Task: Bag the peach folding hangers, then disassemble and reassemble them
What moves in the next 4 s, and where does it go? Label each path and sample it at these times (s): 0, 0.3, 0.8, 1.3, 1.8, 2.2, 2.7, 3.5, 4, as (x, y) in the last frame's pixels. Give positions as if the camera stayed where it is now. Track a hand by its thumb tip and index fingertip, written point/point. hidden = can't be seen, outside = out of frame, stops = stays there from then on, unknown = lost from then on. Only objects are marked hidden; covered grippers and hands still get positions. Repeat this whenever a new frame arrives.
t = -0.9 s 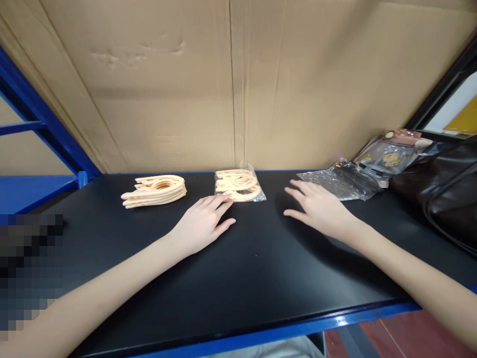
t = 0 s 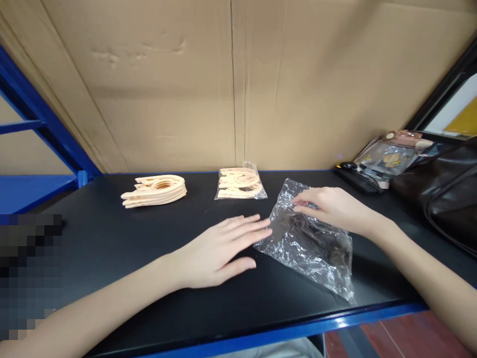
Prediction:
clear plastic bag: (309, 239) (302, 237) (274, 245) (252, 251) (245, 248) (247, 247) (248, 243) (248, 242) (262, 259)
left hand: (254, 263)/(272, 233) (263, 300)/(279, 257) (251, 251)/(235, 250) (242, 235)/(221, 238) (253, 263)/(253, 224) (255, 268)/(254, 222) (237, 274)/(236, 224) (219, 281)/(231, 217) (229, 300)/(248, 226)
right hand: (295, 207)/(292, 206) (293, 213)/(290, 215) (292, 222)/(282, 219) (291, 243)/(279, 247) (275, 247)/(284, 245) (277, 257)/(263, 238) (288, 268)/(264, 227) (288, 266)/(267, 214) (275, 259)/(254, 229)

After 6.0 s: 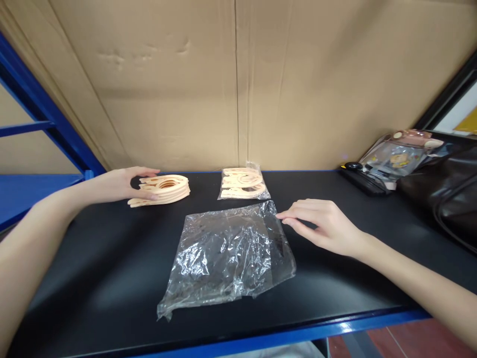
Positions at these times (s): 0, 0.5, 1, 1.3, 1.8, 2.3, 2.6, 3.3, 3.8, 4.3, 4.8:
clear plastic bag: (230, 257) (230, 257) (230, 257) (230, 257) (230, 257) (230, 257) (228, 256) (243, 260) (251, 261) stops
peach folding hanger: hidden (171, 173) (266, 237) (264, 237) (261, 231) (297, 193) (299, 216) (275, 223) (263, 226) (257, 228) (248, 229)
right hand: (288, 222)/(276, 221) (288, 219)/(277, 217) (280, 277)/(272, 206) (275, 272)/(267, 209) (270, 265)/(265, 202) (299, 212)/(296, 172) (309, 229)/(294, 194) (285, 240)/(272, 203) (275, 240)/(267, 197) (281, 236)/(269, 197) (276, 233)/(271, 190)

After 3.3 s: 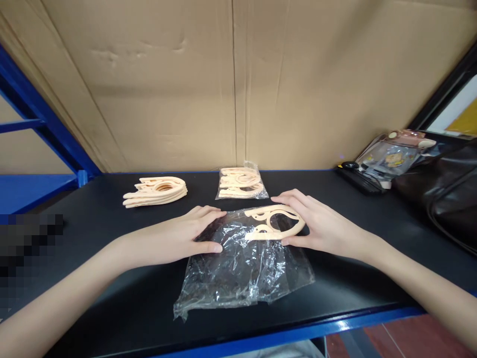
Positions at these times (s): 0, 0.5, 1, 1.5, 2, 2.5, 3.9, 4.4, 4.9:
clear plastic bag: (242, 261) (250, 262) (253, 262) (252, 260) (251, 260) (244, 257) stops
peach folding hanger: (274, 223) (262, 226) (256, 228) (246, 229) (236, 231) (230, 229) stops
peach folding hanger: (160, 184) (160, 184) (160, 184) (160, 184) (160, 184) (160, 184) (162, 185) (166, 179) (251, 220)
left hand: (220, 247)/(230, 214) (234, 247)/(241, 216) (234, 242)/(237, 207) (236, 244)/(238, 208) (229, 244)/(238, 207) (215, 245)/(228, 205) (174, 190)/(163, 168) (176, 186)/(163, 174) (253, 246)/(245, 195)
right hand: (284, 240)/(271, 203) (274, 240)/(266, 197) (279, 235)/(268, 197) (275, 233)/(270, 189) (277, 245)/(264, 199) (280, 248)/(261, 205) (285, 225)/(267, 208) (287, 217)/(273, 210) (272, 256)/(267, 196)

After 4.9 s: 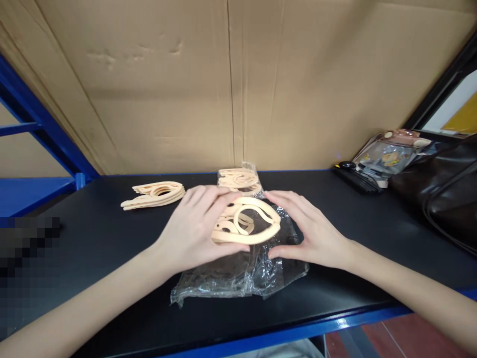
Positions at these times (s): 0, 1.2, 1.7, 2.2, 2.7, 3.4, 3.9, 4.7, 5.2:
clear plastic bag: (240, 259) (238, 256) (241, 258) (250, 263) (252, 266) (253, 258) (257, 268) (254, 266) (253, 268)
peach folding hanger: (238, 225) (238, 225) (238, 225) (223, 237) (224, 239) (223, 241) (225, 247) (233, 248) (232, 247)
peach folding hanger: (246, 221) (310, 223) (293, 228) (254, 233) (255, 235) (245, 235) (246, 240) (241, 239) (236, 240)
left hand: (249, 247)/(242, 196) (217, 219)/(222, 215) (221, 221)/(224, 219) (226, 223)/(230, 221) (222, 224)/(226, 219) (222, 223)/(226, 223) (226, 226)/(229, 228) (230, 230)/(233, 227) (208, 260)/(230, 226)
right hand: (268, 257)/(263, 197) (325, 238)/(299, 198) (313, 244)/(287, 203) (275, 244)/(268, 192) (281, 245)/(270, 190) (278, 235)/(270, 185) (270, 247)/(261, 194) (266, 250)/(260, 200) (264, 250)/(258, 200)

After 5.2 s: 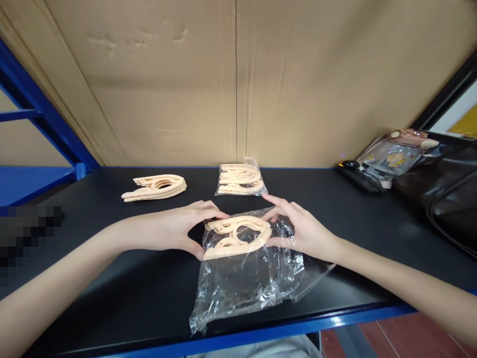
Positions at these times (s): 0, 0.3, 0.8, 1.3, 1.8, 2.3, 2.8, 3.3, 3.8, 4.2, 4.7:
clear plastic bag: (253, 264) (253, 262) (252, 263) (246, 259) (235, 255) stops
peach folding hanger: (238, 235) (238, 235) (239, 231) (231, 230) (225, 228) stops
peach folding hanger: (159, 182) (159, 182) (159, 182) (159, 182) (159, 182) (157, 184) (235, 209) (265, 243) (306, 199) (306, 222) (294, 228)
left hand: (208, 253)/(232, 220) (210, 247)/(233, 220) (239, 257)/(254, 217) (228, 253)/(245, 218) (190, 187)/(187, 164) (165, 190)/(160, 178) (236, 232)/(235, 190) (266, 272)/(262, 214) (234, 227)/(247, 211) stops
right hand: (265, 246)/(261, 196) (265, 244)/(260, 197) (264, 238)/(260, 196) (279, 228)/(269, 225) (285, 213)/(274, 209) (284, 215)/(275, 212) (279, 243)/(271, 193) (271, 277)/(260, 210) (308, 215)/(302, 166) (316, 236)/(291, 188) (304, 241)/(279, 208)

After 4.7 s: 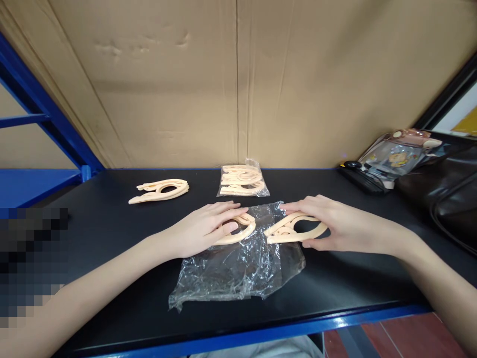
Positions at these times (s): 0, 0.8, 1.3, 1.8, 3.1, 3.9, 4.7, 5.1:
peach folding hanger: (296, 229) (290, 229) (291, 233) (284, 220) (287, 232) (284, 236) (288, 245) (287, 250)
right hand: (306, 241)/(281, 209) (301, 245)/(296, 241) (310, 245)/(304, 247) (303, 225)/(298, 231) (296, 248)/(283, 228) (289, 240)/(284, 243) (295, 269)/(284, 246) (297, 275)/(283, 251)

